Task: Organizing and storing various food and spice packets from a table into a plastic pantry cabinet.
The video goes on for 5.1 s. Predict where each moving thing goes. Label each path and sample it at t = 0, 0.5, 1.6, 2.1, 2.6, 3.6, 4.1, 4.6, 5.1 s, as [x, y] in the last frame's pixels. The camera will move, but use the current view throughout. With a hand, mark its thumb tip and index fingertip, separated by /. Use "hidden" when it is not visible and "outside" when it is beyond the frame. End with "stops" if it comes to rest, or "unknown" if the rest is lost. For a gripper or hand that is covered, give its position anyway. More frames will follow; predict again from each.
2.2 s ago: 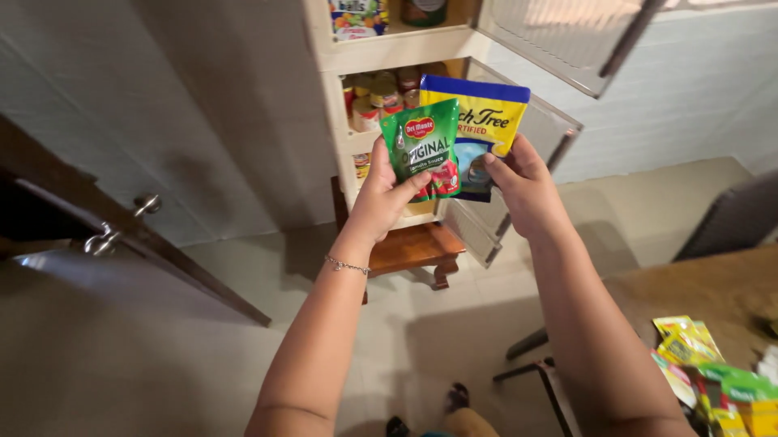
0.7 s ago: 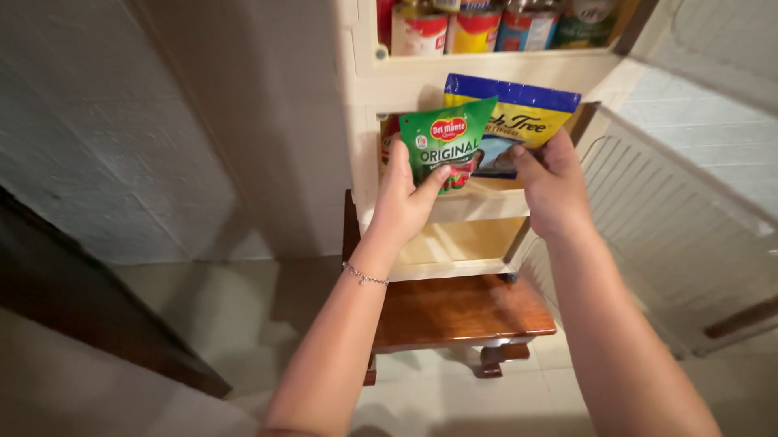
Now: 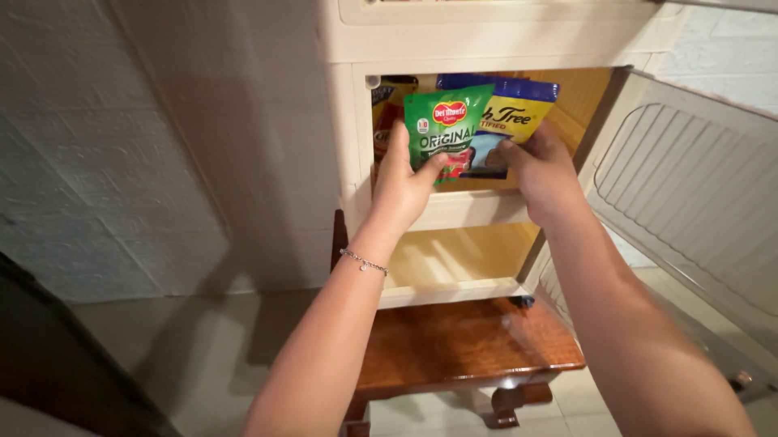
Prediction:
green Del Monte tomato sauce pouch: [446, 134] [425, 128] [415, 128] [420, 127] [465, 120] [458, 124] [436, 104] stops
yellow and blue Birch Tree milk pouch: [498, 126] [479, 126] [481, 121] [481, 122] [506, 109] [466, 87] [454, 84] [443, 81] [433, 79]
left hand: [446, 154]/[419, 124] [426, 146]/[392, 116] [414, 153]/[380, 121] [417, 154]/[386, 118] [451, 137]/[444, 114] [443, 121]/[416, 108] [438, 102]/[426, 119] [438, 106]/[428, 119] [444, 113]/[426, 120]
right hand: [503, 145]/[502, 120] [485, 139]/[489, 119] [495, 135]/[504, 122] [498, 138]/[524, 109] [486, 136]/[520, 103] [471, 128]/[475, 113] [443, 111]/[448, 98] [438, 113]/[448, 99] [445, 114]/[449, 109]

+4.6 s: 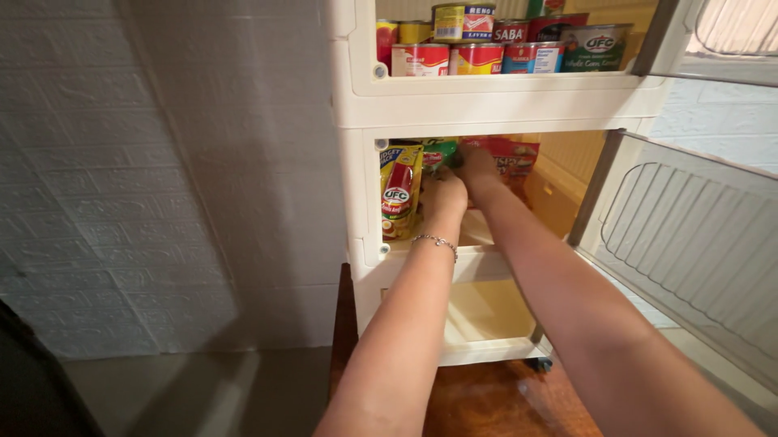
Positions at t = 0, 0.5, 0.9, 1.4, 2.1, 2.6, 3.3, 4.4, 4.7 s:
yellow and blue Birch Tree milk pouch: [450, 140] [439, 138] [435, 138] [427, 130] [427, 130] [427, 130] hidden hidden hidden
left hand: [443, 164]/[433, 176] [450, 170]/[431, 177] [451, 171]/[432, 177] [451, 168]/[440, 179] [458, 160]/[436, 160] [495, 153]/[465, 143] [612, 58]/[565, 87] unknown
right hand: [443, 171]/[453, 157] [451, 171]/[454, 167] [455, 173]/[461, 165] [458, 169]/[470, 157] [466, 177]/[463, 158] [494, 171]/[491, 150] [639, 116]/[624, 94] unknown

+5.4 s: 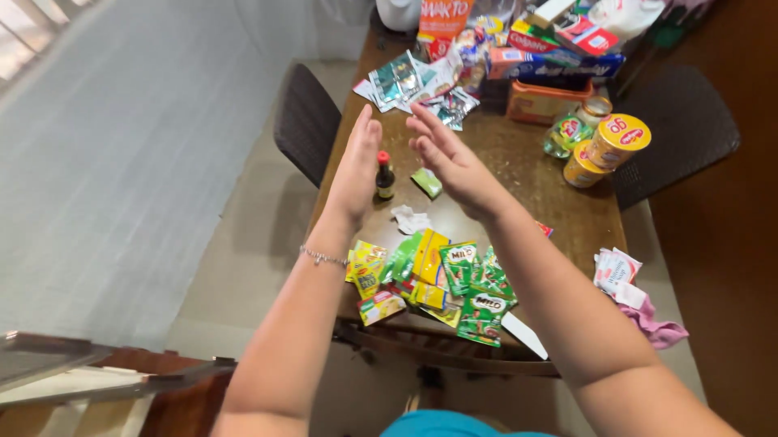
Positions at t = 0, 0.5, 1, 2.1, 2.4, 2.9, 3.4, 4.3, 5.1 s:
small dark sauce bottle with red cap: [384, 178] [384, 178] [428, 173] [500, 177] [496, 189] [504, 199] [505, 202] [531, 200] [531, 200]
green Knorr crab and corn soup packet: [402, 260] [402, 260] [402, 260] [402, 260] [402, 260] [435, 260] [455, 227] [472, 212] [519, 193]
green Knorr crab and corn soup packet: hidden hidden hidden hidden hidden hidden hidden [460, 229] [479, 162]
left hand: [373, 128]/[367, 107] [412, 157]/[392, 134] [428, 170]/[424, 154] [469, 175]/[457, 173] [446, 219]/[434, 217] [438, 257]/[429, 249] [452, 228]/[447, 220] [467, 202]/[466, 191] [474, 140]/[479, 152]
right hand: [420, 145]/[416, 108] [464, 146]/[454, 124] [483, 160]/[472, 144] [479, 195]/[482, 173] [476, 207]/[476, 187] [482, 218]/[482, 196] [479, 221]/[480, 201] [493, 218]/[506, 188] [515, 197]/[510, 188]

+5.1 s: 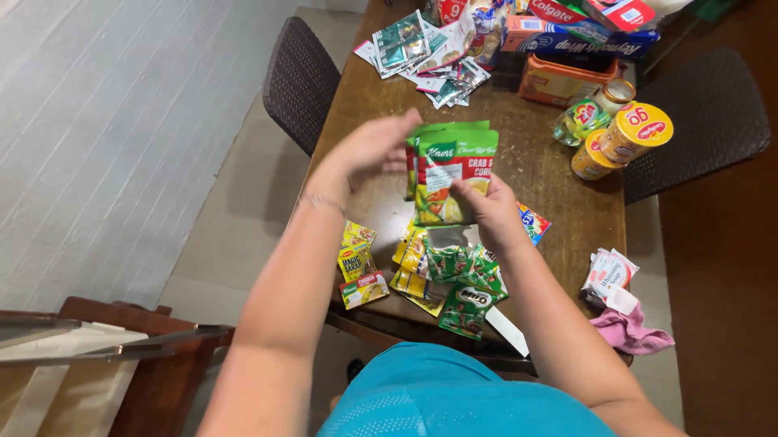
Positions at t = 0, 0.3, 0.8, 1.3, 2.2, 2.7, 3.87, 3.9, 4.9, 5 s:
green Knorr crab and corn soup packet: [455, 178] [452, 174] [436, 173] [429, 175] [446, 169] [487, 183] [494, 175] [494, 174] [456, 148] [463, 137]
green Knorr crab and corn soup packet: [425, 141] [423, 139] [404, 143] [393, 155] [403, 161] [387, 172] [425, 168] [425, 168] [388, 138] [415, 147]
left hand: [414, 117]/[426, 130] [435, 171]/[436, 159] [419, 164]/[419, 158] [414, 171]/[410, 164] [381, 147]/[397, 163] [398, 174]/[410, 182] [397, 152]/[412, 161] [396, 151]/[409, 161] [352, 125]/[369, 136] [378, 129]/[392, 139]
right hand: [459, 182]/[457, 172] [456, 177]/[457, 169] [431, 228]/[434, 222] [454, 214]/[458, 207] [465, 175]/[454, 169] [467, 171]/[448, 178] [485, 163]/[465, 170] [486, 161]/[466, 169] [484, 150]/[485, 145] [473, 149]/[473, 144]

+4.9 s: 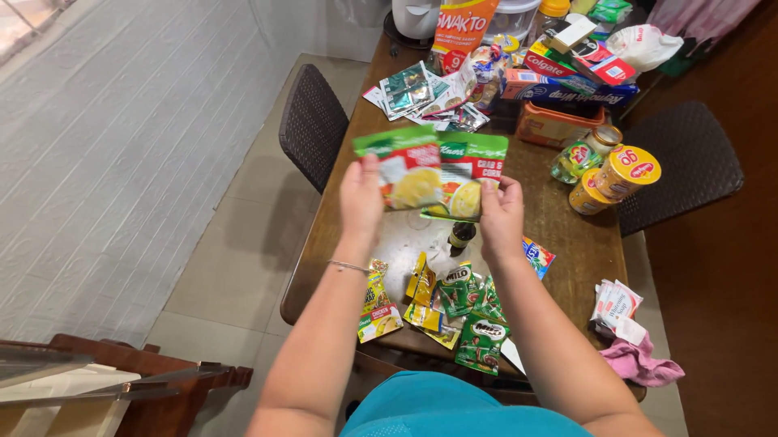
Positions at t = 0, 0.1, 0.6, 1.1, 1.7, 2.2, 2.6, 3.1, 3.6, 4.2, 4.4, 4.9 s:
green Knorr crab and corn soup packet: [468, 177] [475, 167] [438, 140] [419, 148] [386, 169] [352, 202] [302, 244] [149, 410] outside outside outside outside
green Knorr crab and corn soup packet: [401, 169] [426, 177] [438, 184] [422, 194] [395, 211] [372, 242] [332, 278] [212, 418] outside outside outside outside
left hand: [368, 156]/[383, 166] [393, 160]/[405, 170] [413, 166]/[393, 147] [411, 180]/[403, 194] [379, 195]/[384, 196] [351, 226]/[356, 223] [304, 284]/[297, 272] outside/[178, 433] outside outside outside outside
right hand: [489, 180]/[489, 176] [479, 179]/[478, 175] [453, 179]/[451, 170] [441, 177]/[431, 176] [409, 191]/[401, 184] [381, 225]/[375, 215] [345, 255]/[337, 245] [222, 389]/[212, 378] outside outside outside outside

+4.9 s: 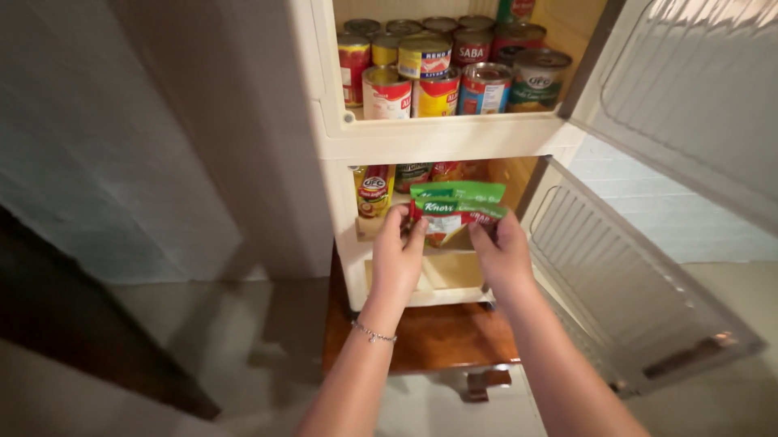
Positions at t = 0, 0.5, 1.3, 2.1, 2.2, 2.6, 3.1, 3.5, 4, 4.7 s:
green Knorr crab and corn soup packet: [458, 192] [468, 137] [463, 128] [468, 123] [468, 123] [466, 124] [470, 116] hidden hidden hidden
green Knorr crab and corn soup packet: [453, 225] [461, 165] [458, 153] [468, 152] [467, 152] [466, 152] [469, 146] hidden hidden hidden
left hand: [426, 220]/[419, 218] [437, 162]/[432, 156] [439, 169]/[433, 142] [447, 177]/[446, 158] [449, 175]/[445, 158] [451, 176]/[446, 160] [455, 162]/[452, 145] [459, 131]/[458, 123] [503, 165]/[479, 158] outside/[692, 202]
right hand: [472, 224]/[475, 212] [471, 162]/[490, 147] [459, 161]/[495, 133] [460, 170]/[482, 156] [463, 172]/[477, 166] [463, 186]/[466, 185] [469, 173]/[469, 167] [458, 160]/[476, 131] [484, 200]/[503, 158] outside

